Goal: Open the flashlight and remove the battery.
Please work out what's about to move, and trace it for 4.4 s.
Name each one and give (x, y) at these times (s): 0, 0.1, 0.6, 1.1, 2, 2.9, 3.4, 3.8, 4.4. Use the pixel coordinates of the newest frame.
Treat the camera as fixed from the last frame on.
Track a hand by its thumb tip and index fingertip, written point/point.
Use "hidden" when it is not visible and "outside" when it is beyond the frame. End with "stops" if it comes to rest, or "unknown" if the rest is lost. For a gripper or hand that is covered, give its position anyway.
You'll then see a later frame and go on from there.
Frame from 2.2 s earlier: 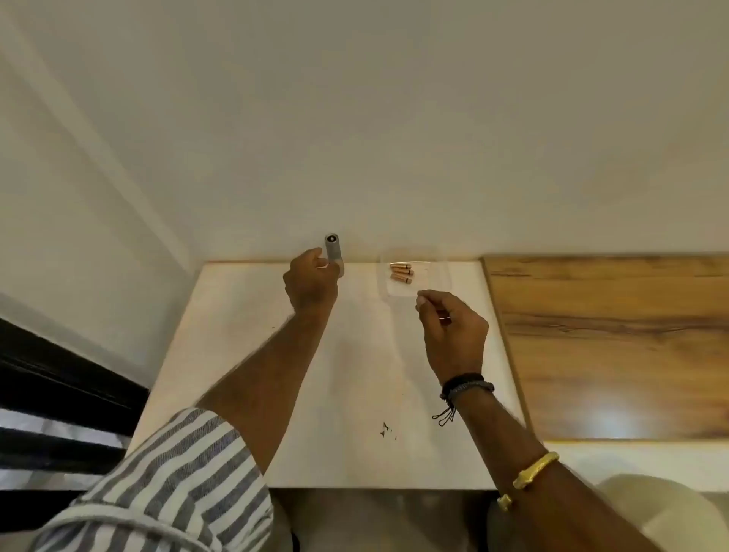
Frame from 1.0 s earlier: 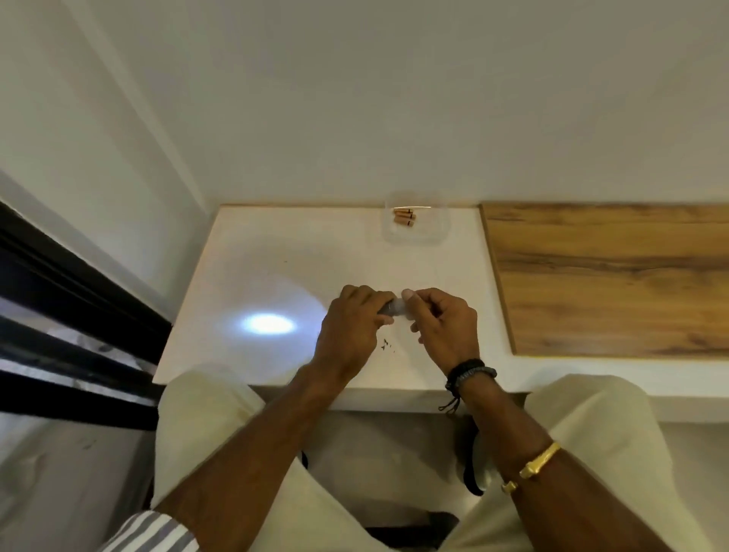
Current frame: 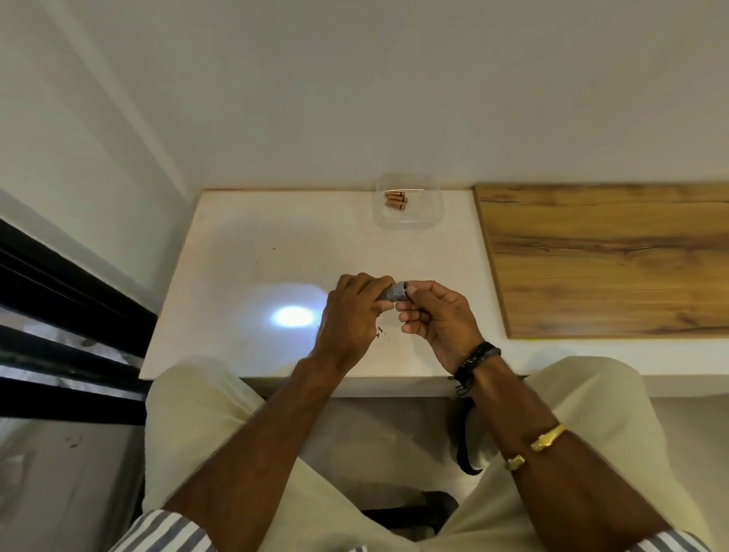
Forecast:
gray metal flashlight body: (378, 297) (377, 298) (377, 298) (376, 301) (375, 309) (375, 317) stops
round flashlight tail cap: (402, 291) (401, 293) (400, 293) (399, 299) (402, 307) (402, 316) stops
left hand: (381, 300)/(388, 285) (380, 303)/(385, 287) (377, 301)/(385, 286) (381, 311)/(384, 292) (379, 314)/(383, 297) (378, 322)/(384, 304) stops
right hand: (409, 291)/(399, 289) (409, 290)/(399, 289) (406, 290)/(396, 291) (398, 287)/(401, 298) (403, 289)/(406, 305) (401, 301)/(404, 310) (401, 306)/(403, 315) (400, 307)/(405, 305) (403, 318)/(401, 310)

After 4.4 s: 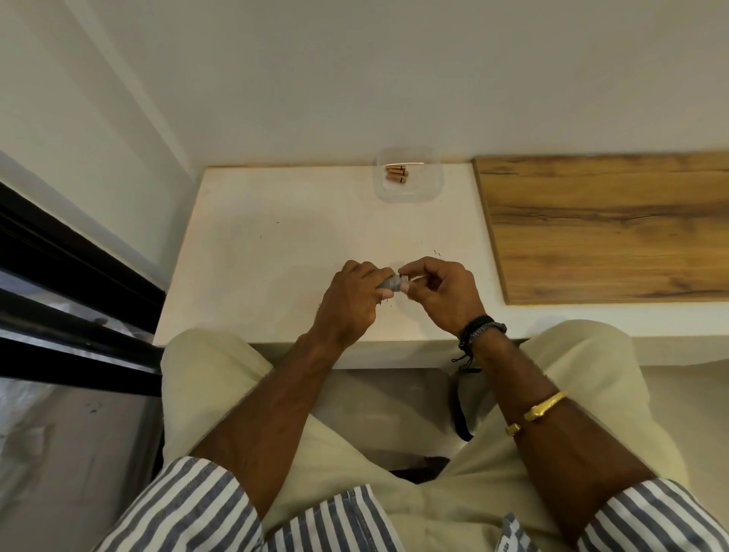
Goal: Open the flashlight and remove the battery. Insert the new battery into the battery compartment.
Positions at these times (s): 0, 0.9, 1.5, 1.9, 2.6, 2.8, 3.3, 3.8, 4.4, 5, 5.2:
gray metal flashlight body: (377, 283) (376, 277) (373, 273) (384, 274) (382, 269) (379, 264) (362, 250) stops
round flashlight tail cap: (404, 283) (426, 269) (450, 272) stops
black cylindrical battery holder: hidden hidden hidden hidden (405, 286) (406, 283) (419, 268) (422, 264) (394, 276) (396, 292) (399, 293)
left hand: (382, 290)/(385, 277) (379, 281)/(379, 266) (380, 278)/(377, 261) (384, 285)/(393, 265) (385, 269)/(399, 266) (381, 268)/(398, 262) (362, 247)/(362, 233) (367, 253)/(361, 236) (385, 277)/(384, 258) (391, 290)/(391, 271) (396, 294)/(395, 273)
right hand: (404, 283)/(402, 276) (424, 278)/(425, 261) (449, 275)/(452, 270) (429, 268)/(424, 264) (410, 286)/(396, 278) (415, 281)/(403, 275) (428, 274)/(424, 269) (431, 273)/(428, 266) (406, 283)/(400, 274) (402, 291)/(396, 289) (406, 294)/(399, 290)

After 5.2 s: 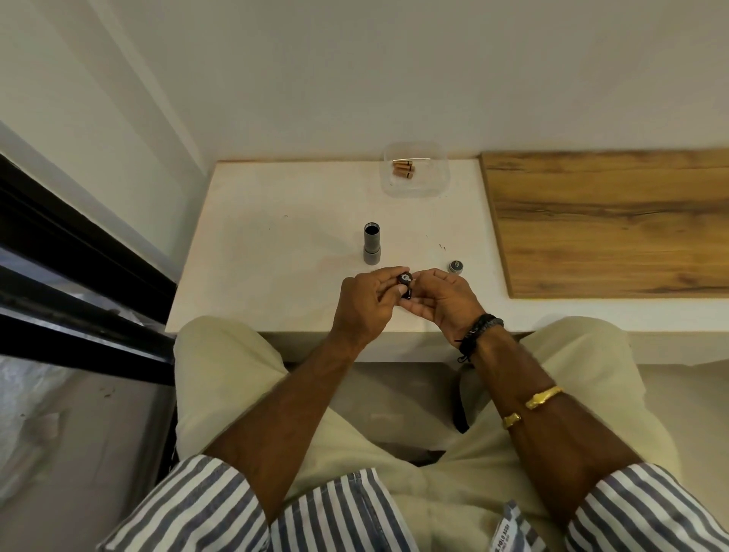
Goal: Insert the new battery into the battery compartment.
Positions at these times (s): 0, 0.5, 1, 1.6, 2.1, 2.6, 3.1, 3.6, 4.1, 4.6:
copper-orange battery: hidden hidden hidden hidden (398, 276) (399, 283) (405, 288) (422, 277) (439, 267) (456, 256)
left hand: (401, 284)/(401, 265) (399, 276)/(394, 261) (389, 285)/(396, 274) (393, 285)/(402, 277) (396, 278)/(400, 265) (394, 279)/(403, 274) (396, 285)/(399, 280) (393, 283)/(398, 277) (391, 281)/(392, 271) (397, 281)/(388, 276)
right hand: (411, 286)/(405, 281) (411, 278)/(405, 276) (456, 258)/(455, 259) (465, 271)/(467, 268) (427, 265)/(422, 256) (406, 277)/(402, 267) (399, 292)/(400, 281) (398, 293)/(395, 281) (400, 284)/(399, 274) (459, 266)/(462, 258)

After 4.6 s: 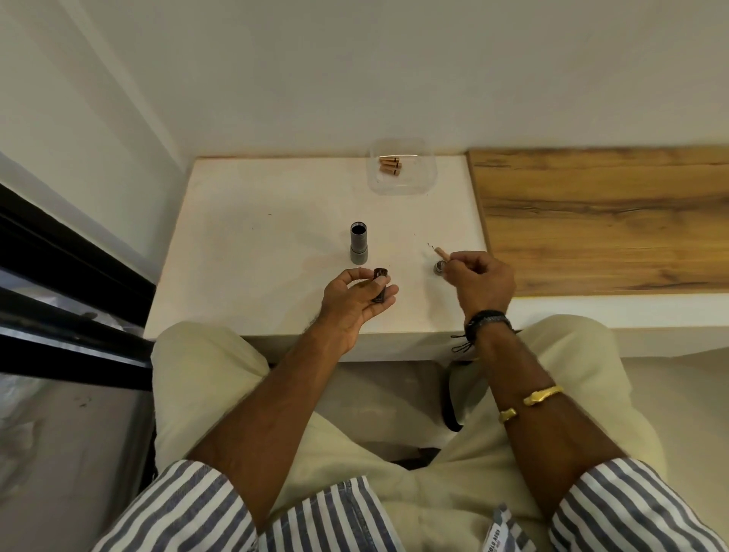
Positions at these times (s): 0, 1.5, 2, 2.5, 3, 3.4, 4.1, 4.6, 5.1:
black cylindrical battery holder: (379, 285) (390, 286) (393, 290) (395, 287) (387, 280) (384, 276) (380, 252) (324, 197) (330, 210)
copper-orange battery: (444, 256) (459, 266) stops
silver battery with orange end: hidden (396, 289) (398, 292) (403, 287) (402, 280) (472, 256) hidden hidden (464, 271)
left hand: (384, 282)/(376, 277) (384, 282)/(391, 267) (387, 287)/(398, 268) (391, 286)/(396, 269) (383, 278)/(385, 267) (379, 278)/(384, 270) (372, 252)/(383, 241) (314, 196)/(323, 190) (319, 207)/(330, 201)
right hand: (447, 265)/(451, 257) (395, 278)/(389, 272) (401, 285)/(393, 274) (408, 279)/(395, 270) (409, 264)/(407, 264) (467, 264)/(474, 258) (462, 254)/(465, 248) (403, 169)/(398, 164) (394, 159)/(395, 162)

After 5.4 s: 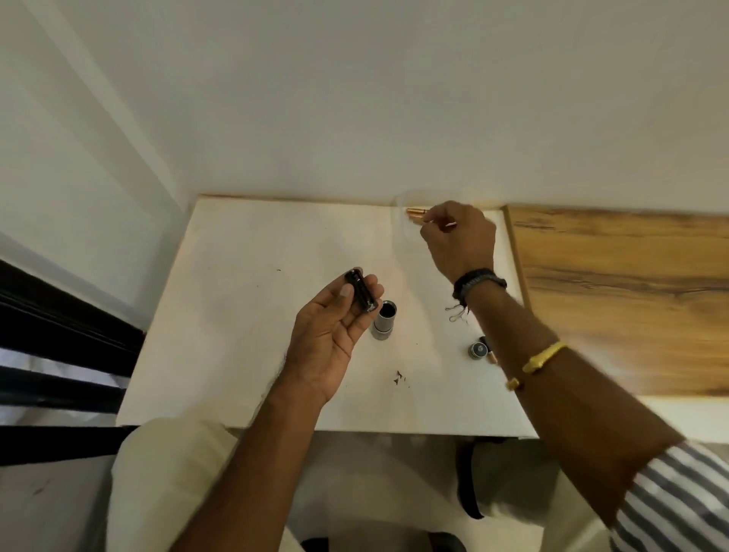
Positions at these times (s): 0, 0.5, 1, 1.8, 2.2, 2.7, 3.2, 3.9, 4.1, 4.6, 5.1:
black cylindrical battery holder: (361, 290) (392, 343) (409, 361) (385, 327) (342, 301) (332, 300) (341, 303) (376, 336) (381, 342) (381, 343) (355, 319)
gold battery with black band: (440, 226) (420, 336) (420, 359) (385, 327) (338, 301) (330, 302) hidden hidden hidden hidden hidden
gold battery with black band: (418, 215) (418, 215) (418, 215) (418, 215) (418, 215) (415, 219) (444, 222) (391, 336) (396, 341) (388, 349) (358, 319)
left hand: (347, 291)/(360, 277) (383, 342)/(390, 322) (401, 358)/(405, 337) (376, 322)/(387, 309) (333, 298)/(345, 286) (325, 299)/(337, 288) (334, 305)/(340, 282) (365, 332)/(374, 313) (375, 339)/(380, 317) (374, 339)/(378, 315) (349, 316)/(359, 303)
right hand: (427, 225)/(423, 222) (439, 345)/(451, 326) (426, 361)/(430, 345) (424, 318)/(422, 303) (431, 230)/(428, 224) (423, 219)/(417, 215) (429, 223)/(423, 217) (403, 336)/(414, 331) (405, 336)/(409, 328) (398, 338)/(395, 324) (410, 296)/(411, 283)

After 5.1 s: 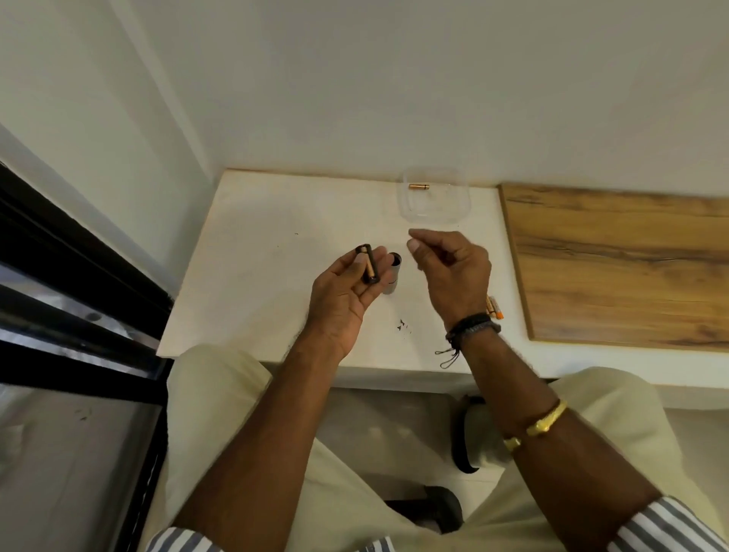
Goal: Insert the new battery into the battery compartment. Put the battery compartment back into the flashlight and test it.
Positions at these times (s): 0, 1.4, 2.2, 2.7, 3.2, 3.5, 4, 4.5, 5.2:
black cylindrical battery holder: (367, 264) (355, 259) (385, 292) (393, 299) (396, 301) (402, 308) (410, 313) (423, 301) (430, 287)
gold battery with black band: (419, 186) (421, 187) (397, 298) (395, 295) (398, 298) (405, 305) (414, 309) (420, 296) (428, 291)
left hand: (362, 260)/(370, 252) (348, 254)/(356, 240) (379, 284)/(388, 271) (387, 292)/(394, 280) (388, 295)/(396, 282) (397, 299)/(404, 289) (406, 305)/(404, 284) (384, 287)/(378, 280) (397, 285)/(390, 271)
right hand: (414, 244)/(415, 233) (430, 187)/(426, 187) (400, 301)/(399, 294) (397, 310)/(400, 304) (404, 315)/(409, 296) (405, 321)/(412, 292) (408, 322)/(415, 293) (425, 304)/(433, 279) (442, 294)/(447, 281)

